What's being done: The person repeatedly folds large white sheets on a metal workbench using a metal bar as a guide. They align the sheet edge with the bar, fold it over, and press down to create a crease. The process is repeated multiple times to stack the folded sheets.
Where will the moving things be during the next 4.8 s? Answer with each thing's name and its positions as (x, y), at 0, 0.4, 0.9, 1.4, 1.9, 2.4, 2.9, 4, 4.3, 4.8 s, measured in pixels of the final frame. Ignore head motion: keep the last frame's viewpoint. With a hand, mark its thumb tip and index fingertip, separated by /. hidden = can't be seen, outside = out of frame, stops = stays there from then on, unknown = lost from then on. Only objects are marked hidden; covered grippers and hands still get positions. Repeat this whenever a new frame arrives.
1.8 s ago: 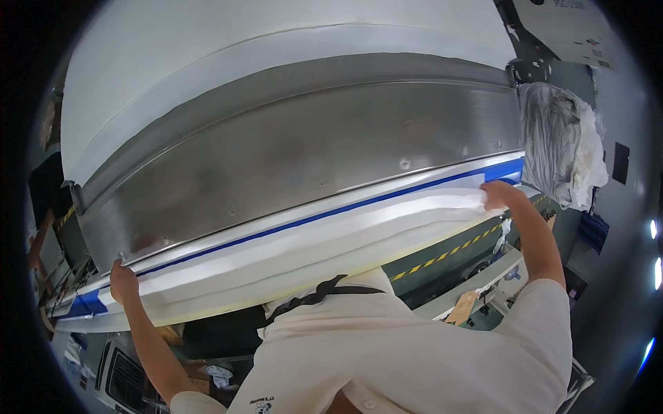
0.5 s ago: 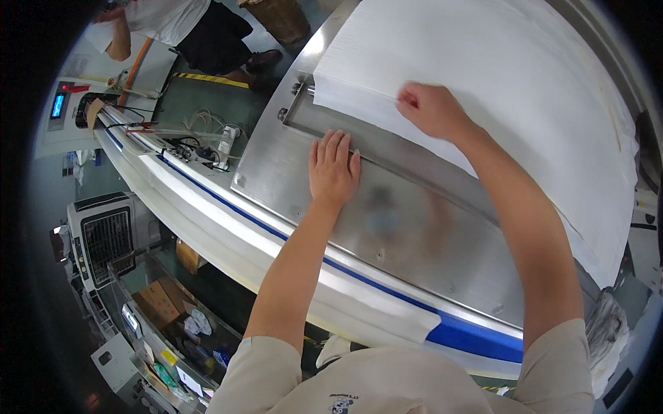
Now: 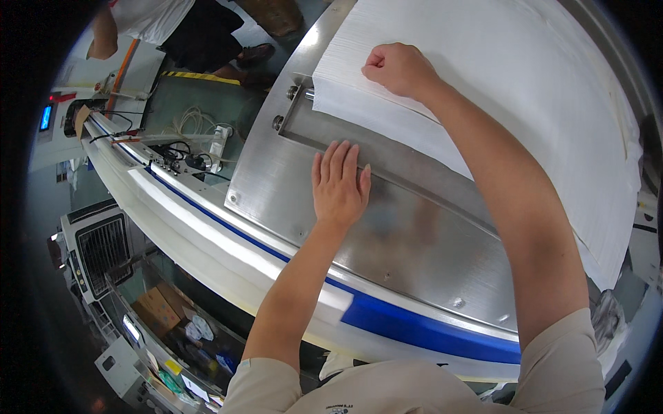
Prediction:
bundle of folded white sheets: hidden hidden (435, 126) (521, 196) (554, 214) (563, 230) (569, 220) (412, 319) (432, 329) (408, 313)
left hand: (365, 168)/(355, 147) (340, 101)/(334, 75) (342, 101)/(338, 80) (316, 118)/(328, 93) (288, 85)/(297, 80) (245, 80)/(251, 73) (243, 66)/(254, 60) (220, 227)/(216, 222) (227, 208)/(225, 190) (253, 208)/(252, 195)
right hand: (369, 69)/(376, 68) (372, 68)/(378, 66) (373, 68)/(380, 67) (466, 142)/(468, 147) (601, 247)/(594, 257) (605, 278)/(605, 272) (617, 301)/(619, 295) (553, 370)/(552, 371) (542, 371)/(545, 364) (535, 352)/(537, 347)

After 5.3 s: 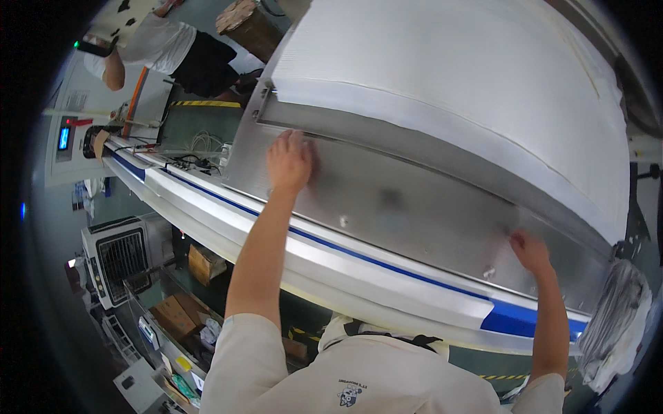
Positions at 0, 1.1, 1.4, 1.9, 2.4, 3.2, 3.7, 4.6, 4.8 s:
bundle of folded white sheets: hidden hidden hidden (387, 114) (446, 146) (491, 180) (489, 159) (406, 295) (388, 293)
left hand: (306, 147)/(299, 132) (302, 112)/(293, 96) (295, 89)/(291, 72) (295, 99)/(291, 88) (279, 105)/(288, 89) (252, 91)/(254, 90) (241, 86)/(241, 83) (223, 221)/(221, 219) (225, 214)/(223, 211)
right hand: (515, 243)/(517, 239) (319, 68)/(325, 67) (317, 68)/(324, 67) (316, 67)/(322, 67) (481, 127)/(486, 142) (611, 232)/(612, 228) (626, 250)/(628, 242) (576, 340)/(576, 342) (574, 343)/(573, 343)

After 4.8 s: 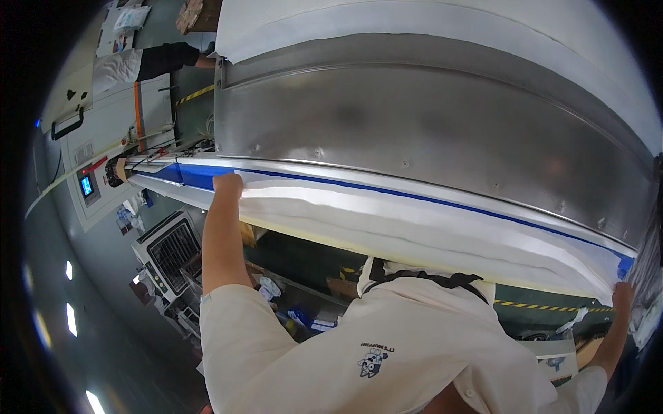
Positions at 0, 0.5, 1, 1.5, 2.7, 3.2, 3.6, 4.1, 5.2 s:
bundle of folded white sheets: (414, 228) (438, 225) (398, 212) (398, 212) (398, 212) (398, 212) hidden hidden hidden
bundle of folded white sheets: hidden hidden hidden hidden hidden (394, 7) (439, 20) (521, 50) (428, 22)
left hand: (234, 187)/(232, 185) (219, 170)/(221, 161) (239, 152)/(237, 143) (283, 66)/(272, 57) (245, 33)/(235, 22) (249, 44)/(241, 33) (238, 50)/(242, 34) (218, 53)/(222, 50) (223, 47)/(228, 41)
right hand: (619, 291)/(618, 291) (598, 285)/(602, 269) (602, 244)/(602, 241) (460, 42)/(462, 42) (261, 6)/(265, 4) (268, 9)/(278, 9) (545, 11)/(560, 32) unknown

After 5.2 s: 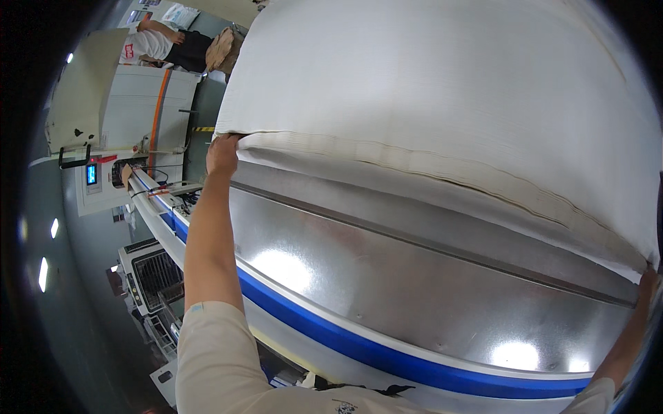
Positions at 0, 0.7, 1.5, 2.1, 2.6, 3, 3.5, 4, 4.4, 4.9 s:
bundle of folded white sheets: (425, 176) (450, 272) (377, 344) (394, 338) (319, 308) stops
left hand: (231, 144)/(237, 136) (178, 190)/(184, 182) (217, 261)/(218, 257) (218, 234)/(222, 225) (254, 211)/(250, 202) (274, 176)/(267, 162) (272, 177)/(267, 163) (245, 129)/(237, 113) (249, 128)/(240, 116) (249, 133)/(241, 122)

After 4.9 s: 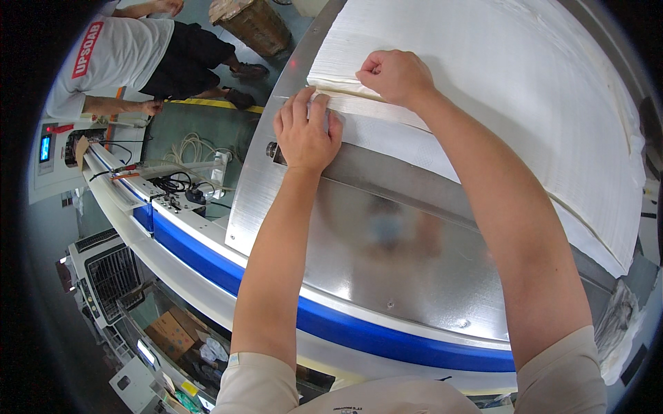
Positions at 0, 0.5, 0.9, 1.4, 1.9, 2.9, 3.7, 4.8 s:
bundle of folded white sheets: (429, 135) (477, 155) (512, 186) (541, 213) (546, 218) (434, 354) (421, 345) (283, 315)
left hand: (331, 113)/(325, 95) (322, 124)/(324, 102) (312, 115)/(323, 99) (261, 89)/(258, 85) (263, 91)/(272, 86) (222, 293)/(221, 290) (206, 250)/(203, 237) (387, 163)/(378, 142)
right hand: (364, 76)/(368, 76) (371, 97)/(379, 99) (577, 204)/(572, 218) (620, 261)/(620, 263) (623, 279)/(623, 273) (570, 371)/(569, 374) (548, 375)/(551, 365) (467, 126)/(469, 122)

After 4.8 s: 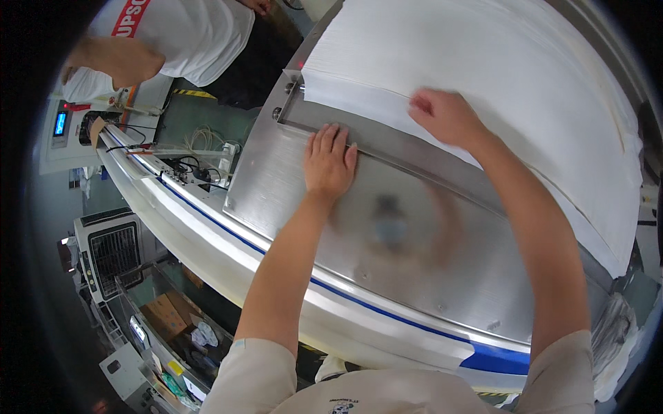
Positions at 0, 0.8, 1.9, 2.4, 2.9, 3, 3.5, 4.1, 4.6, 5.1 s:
bundle of folded white sheets: hidden hidden (455, 127) (517, 179) (556, 213) (552, 208) (571, 205) (470, 341) (409, 337) (453, 344)
left hand: (353, 146)/(346, 129) (327, 96)/(320, 75) (311, 98)/(314, 82) (299, 84)/(306, 78) (280, 74)/(276, 73) (255, 75)/(254, 73) (264, 59)/(267, 59) (206, 223)/(207, 222) (227, 238)/(223, 235) (216, 213)/(217, 204)
right hand: (418, 112)/(423, 110) (349, 59)/(354, 58) (365, 82)/(375, 90) (590, 211)/(587, 220) (618, 268)/(619, 266) (615, 263)/(614, 260) (629, 291)/(632, 284) (577, 373)/(579, 366) (558, 379)/(558, 378) (544, 378)/(546, 370)

